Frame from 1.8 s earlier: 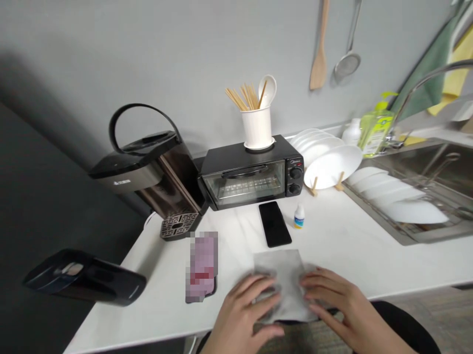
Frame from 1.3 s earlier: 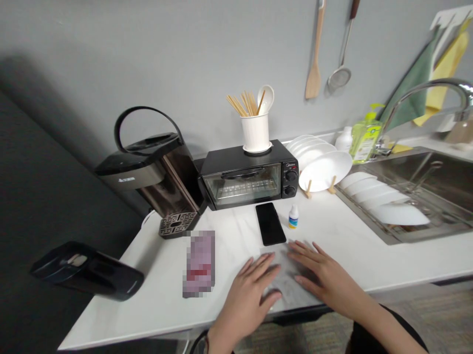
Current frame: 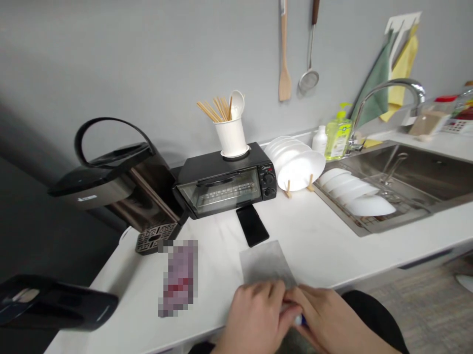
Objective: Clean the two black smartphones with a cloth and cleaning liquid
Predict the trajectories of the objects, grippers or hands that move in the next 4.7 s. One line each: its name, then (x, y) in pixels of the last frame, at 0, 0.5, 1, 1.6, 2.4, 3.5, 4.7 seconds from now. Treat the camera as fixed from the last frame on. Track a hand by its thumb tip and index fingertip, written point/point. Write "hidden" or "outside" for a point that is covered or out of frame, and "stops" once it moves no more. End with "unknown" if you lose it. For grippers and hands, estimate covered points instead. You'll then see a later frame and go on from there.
grey cleaning cloth: (266, 265) (266, 265) (266, 265) (266, 265) (266, 265) (266, 275) (266, 266)
small white spray bottle with blue label: (297, 319) (337, 311) (292, 276) (296, 274) (302, 272) (294, 212) (294, 212)
black smartphone: (252, 224) (252, 224) (252, 224) (252, 224) (252, 224) (247, 222) (266, 351)
left hand: (296, 304)/(284, 305) (234, 295)/(230, 319) (232, 267)/(232, 289) (231, 267)/(229, 284) (286, 279)/(278, 253) (256, 242)/(260, 239) outside/(245, 327)
right hand: (288, 317)/(286, 316) (334, 315)/(322, 309) (285, 278)/(267, 263) (283, 260)/(267, 257) (293, 271)/(280, 255) (280, 297)/(266, 274) (283, 300)/(272, 317)

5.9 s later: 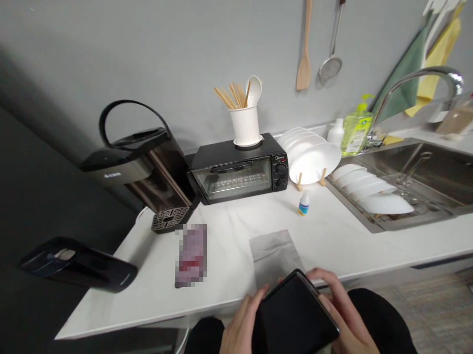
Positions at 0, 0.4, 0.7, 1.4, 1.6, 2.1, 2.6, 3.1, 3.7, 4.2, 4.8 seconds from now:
grey cleaning cloth: (276, 258) (276, 258) (276, 258) (276, 258) (276, 258) (276, 258) (299, 255) (281, 243) (288, 251) (266, 261) (261, 258)
black smartphone: (293, 317) (281, 310) (267, 276) (262, 213) (263, 216) (256, 219) stops
translucent phone case with black rim: hidden hidden (300, 283) (293, 270) (291, 271) (266, 276) (261, 266) (270, 259) (273, 257) (280, 256) (281, 257)
right hand: (320, 292)/(299, 278) (300, 286)/(287, 277) (308, 270)/(301, 259) (320, 263)/(317, 255) (317, 263)/(315, 255) (293, 256)/(288, 245) (313, 240)/(315, 245) (283, 264)/(276, 246) (294, 275)/(290, 249) (267, 299)/(262, 270) (247, 306)/(251, 271)

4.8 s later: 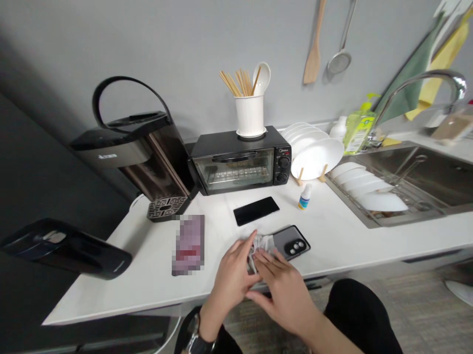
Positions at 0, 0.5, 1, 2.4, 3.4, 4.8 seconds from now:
grey cleaning cloth: (262, 248) (277, 236) (289, 237) (288, 244) (267, 246) (265, 250)
left hand: (256, 268)/(258, 230) (265, 266)/(262, 228) (265, 268)/(256, 225) (266, 271)/(256, 226) (259, 269)/(257, 226) (261, 269)/(260, 228)
right hand: (247, 293)/(250, 260) (270, 262)/(276, 236) (288, 263)/(285, 241) (288, 273)/(282, 251) (255, 269)/(264, 244) (257, 269)/(261, 249)

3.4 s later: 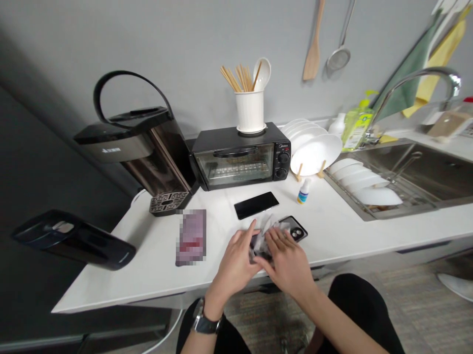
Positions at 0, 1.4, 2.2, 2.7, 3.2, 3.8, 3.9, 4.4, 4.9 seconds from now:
grey cleaning cloth: (266, 238) (265, 241) (264, 244) (272, 233) (291, 227) (293, 230) (290, 225) (269, 243) (256, 241)
left hand: (258, 260)/(257, 219) (260, 260)/(259, 221) (257, 260)/(259, 220) (261, 259)/(260, 220) (270, 263)/(263, 221) (266, 262)/(261, 221) (266, 260)/(262, 221) (264, 261)/(259, 222) (259, 258)/(259, 222)
right hand: (254, 259)/(263, 236) (256, 259)/(260, 241) (261, 266)/(258, 251) (261, 253)/(268, 233) (284, 248)/(290, 227) (291, 252)/(290, 236) (286, 245)/(290, 229) (273, 263)/(270, 249) (248, 267)/(253, 244)

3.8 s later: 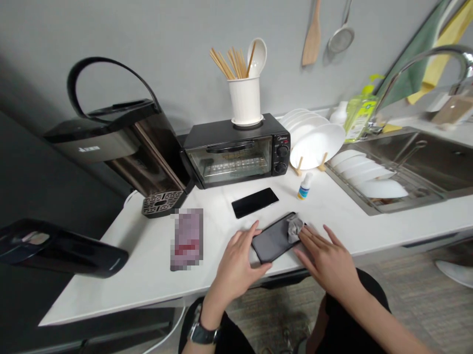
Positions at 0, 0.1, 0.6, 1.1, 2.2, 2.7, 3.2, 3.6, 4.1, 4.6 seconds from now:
grey cleaning cloth: (294, 229) (290, 223) (269, 243) (255, 242) (284, 219) (269, 241) (260, 244) (280, 217) (282, 220) (265, 241)
translucent phone case with black rim: (276, 239) (274, 237) (279, 233) (277, 231) (272, 234) (277, 229) (275, 230) (272, 235) (272, 234) (278, 230)
right hand: (292, 252)/(291, 235) (287, 245)/(290, 228) (273, 265)/(270, 250) (247, 271)/(252, 245) (278, 247)/(287, 221) (270, 277)/(272, 243) (249, 283)/(256, 246) (273, 243)/(279, 221) (280, 246)/(284, 223) (269, 274)/(271, 245)

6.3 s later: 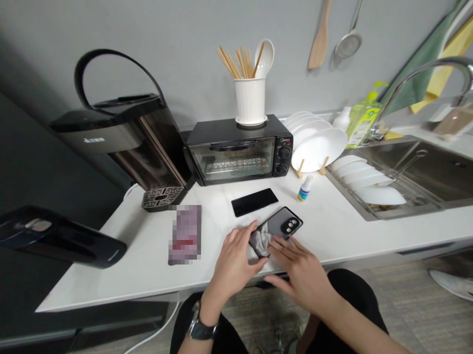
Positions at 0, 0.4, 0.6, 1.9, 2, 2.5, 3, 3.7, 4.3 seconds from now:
grey cleaning cloth: (260, 240) (267, 219) (260, 240) (280, 228) (287, 220) (265, 235) (257, 245) (263, 244) (258, 248)
right hand: (263, 275)/(265, 245) (256, 253)/(265, 228) (261, 273)/(262, 247) (283, 251)/(282, 233) (288, 238)/(290, 220) (272, 260)/(271, 235) (246, 280)/(249, 247) (256, 283)/(260, 250) (254, 288)/(256, 250)

